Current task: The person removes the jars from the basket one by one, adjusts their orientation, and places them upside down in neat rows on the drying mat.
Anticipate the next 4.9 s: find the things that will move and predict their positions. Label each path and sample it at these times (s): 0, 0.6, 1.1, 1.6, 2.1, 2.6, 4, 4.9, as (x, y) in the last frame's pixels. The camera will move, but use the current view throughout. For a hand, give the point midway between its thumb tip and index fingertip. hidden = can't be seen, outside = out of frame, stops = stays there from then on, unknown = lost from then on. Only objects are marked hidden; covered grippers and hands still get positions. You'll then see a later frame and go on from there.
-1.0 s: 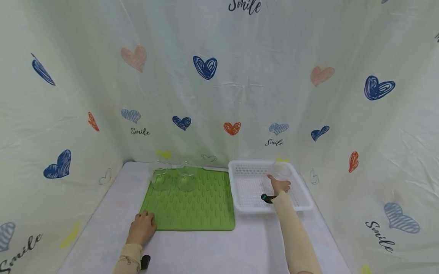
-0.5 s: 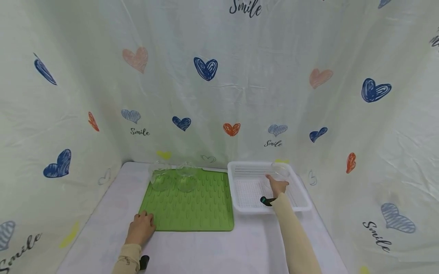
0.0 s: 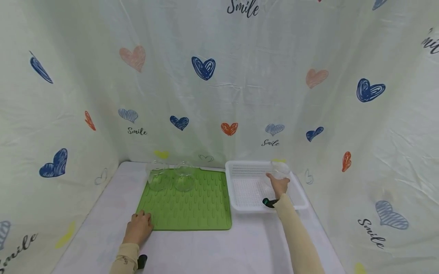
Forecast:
clear glass jar: (279, 173) (279, 163) (269, 160) (245, 168) (236, 176) (234, 184) (227, 186) (219, 181)
left hand: (145, 228) (145, 228) (145, 228) (146, 228) (145, 228) (146, 226) (227, 188) (211, 182)
right hand: (277, 177) (276, 168) (267, 163) (247, 167) (241, 176) (237, 185) (229, 188) (239, 166)

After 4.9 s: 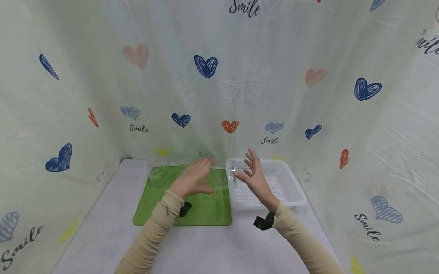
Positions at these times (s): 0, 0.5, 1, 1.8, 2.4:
clear glass jar: (220, 177) (221, 177) (222, 178) (225, 169) hidden
left hand: (213, 178) (211, 178) (212, 179) (192, 175) unknown
right hand: (240, 162) (238, 172) (233, 176) (231, 160) unknown

